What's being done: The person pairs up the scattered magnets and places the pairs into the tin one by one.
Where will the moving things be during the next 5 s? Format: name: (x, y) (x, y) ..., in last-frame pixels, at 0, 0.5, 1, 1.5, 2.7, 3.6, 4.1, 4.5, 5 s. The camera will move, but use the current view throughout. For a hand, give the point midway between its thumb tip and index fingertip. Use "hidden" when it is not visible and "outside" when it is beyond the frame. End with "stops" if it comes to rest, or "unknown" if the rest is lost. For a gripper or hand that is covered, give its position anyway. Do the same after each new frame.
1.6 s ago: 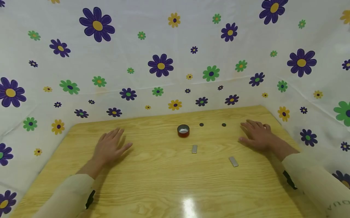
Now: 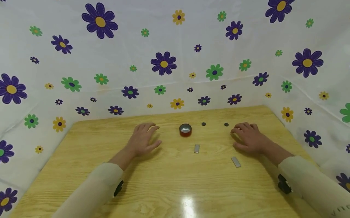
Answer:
rectangular silver magnet: (236, 162) (236, 162) (236, 162) (236, 162) (234, 157) (229, 151) (229, 150) (228, 149) (226, 148)
left hand: (156, 133) (162, 135) (170, 138) (179, 139) (190, 145) stops
right hand: (224, 137) (225, 141) (224, 145) (223, 150) (225, 155) (220, 149) (220, 148) stops

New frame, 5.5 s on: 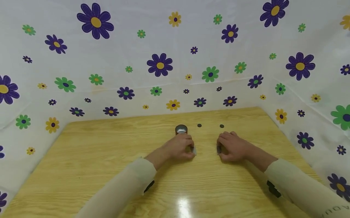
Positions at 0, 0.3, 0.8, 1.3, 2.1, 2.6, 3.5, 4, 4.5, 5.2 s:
rectangular silver magnet: (194, 151) (195, 150) (195, 150) (196, 150) (197, 150) (199, 150) stops
rectangular silver magnet: (219, 150) (215, 150) (213, 149) (212, 149) (210, 149) (209, 149) (205, 150) stops
left hand: (187, 148) (188, 148) (188, 148) (188, 147) (190, 148) (192, 148) (193, 148) (190, 143) (179, 134) (174, 132)
right hand: (211, 148) (209, 148) (207, 148) (205, 147) (204, 147) (202, 147) (199, 147) (194, 146) stops

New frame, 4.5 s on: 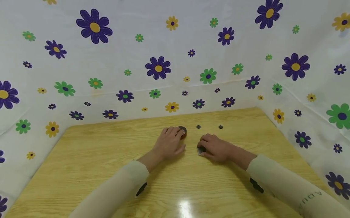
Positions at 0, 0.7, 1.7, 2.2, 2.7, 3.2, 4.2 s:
small round red metal tin: (183, 131) (183, 131) (183, 133) (186, 136) (186, 136) (196, 133) (196, 134)
left hand: (178, 136) (173, 134) (176, 133) (176, 137) (179, 137) (180, 136) (189, 134)
right hand: (192, 148) (193, 147) (189, 147) (188, 148) (190, 147) (193, 144) (201, 137)

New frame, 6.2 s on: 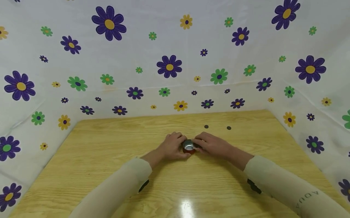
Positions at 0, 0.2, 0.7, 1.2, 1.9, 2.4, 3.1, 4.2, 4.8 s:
left hand: (183, 145) (183, 145) (183, 146) (183, 146) (184, 147) (184, 147) (184, 146) (182, 137) (188, 132)
right hand: (188, 142) (187, 143) (184, 146) (182, 146) (182, 148) (186, 151) (187, 150) (211, 142) (223, 134)

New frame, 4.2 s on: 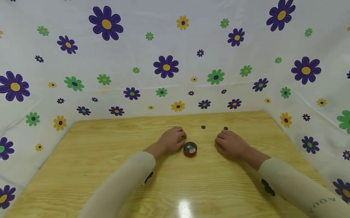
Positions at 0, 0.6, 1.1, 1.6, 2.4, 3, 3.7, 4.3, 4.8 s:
small black disc magnet: (203, 127) (203, 127) (203, 127) (200, 129) (184, 136) (182, 138) (185, 138) stops
small black disc magnet: (226, 128) (226, 128) (226, 128) (225, 130) (215, 132) (201, 134) (191, 137) stops
left hand: (179, 137) (185, 133) (194, 129) (192, 129) (178, 137) (176, 137) (179, 137) (177, 135) (176, 140)
right hand: (208, 142) (220, 134) (218, 129) (217, 130) (208, 132) (194, 134) (184, 135) (181, 136) (181, 137)

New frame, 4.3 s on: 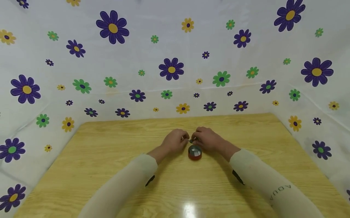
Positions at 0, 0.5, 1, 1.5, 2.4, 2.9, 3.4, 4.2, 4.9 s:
left hand: (182, 137) (181, 142) (186, 148) stops
right hand: (186, 139) (185, 139) (188, 138) (192, 138) (187, 139) (188, 140) (192, 140) (191, 138) (188, 147)

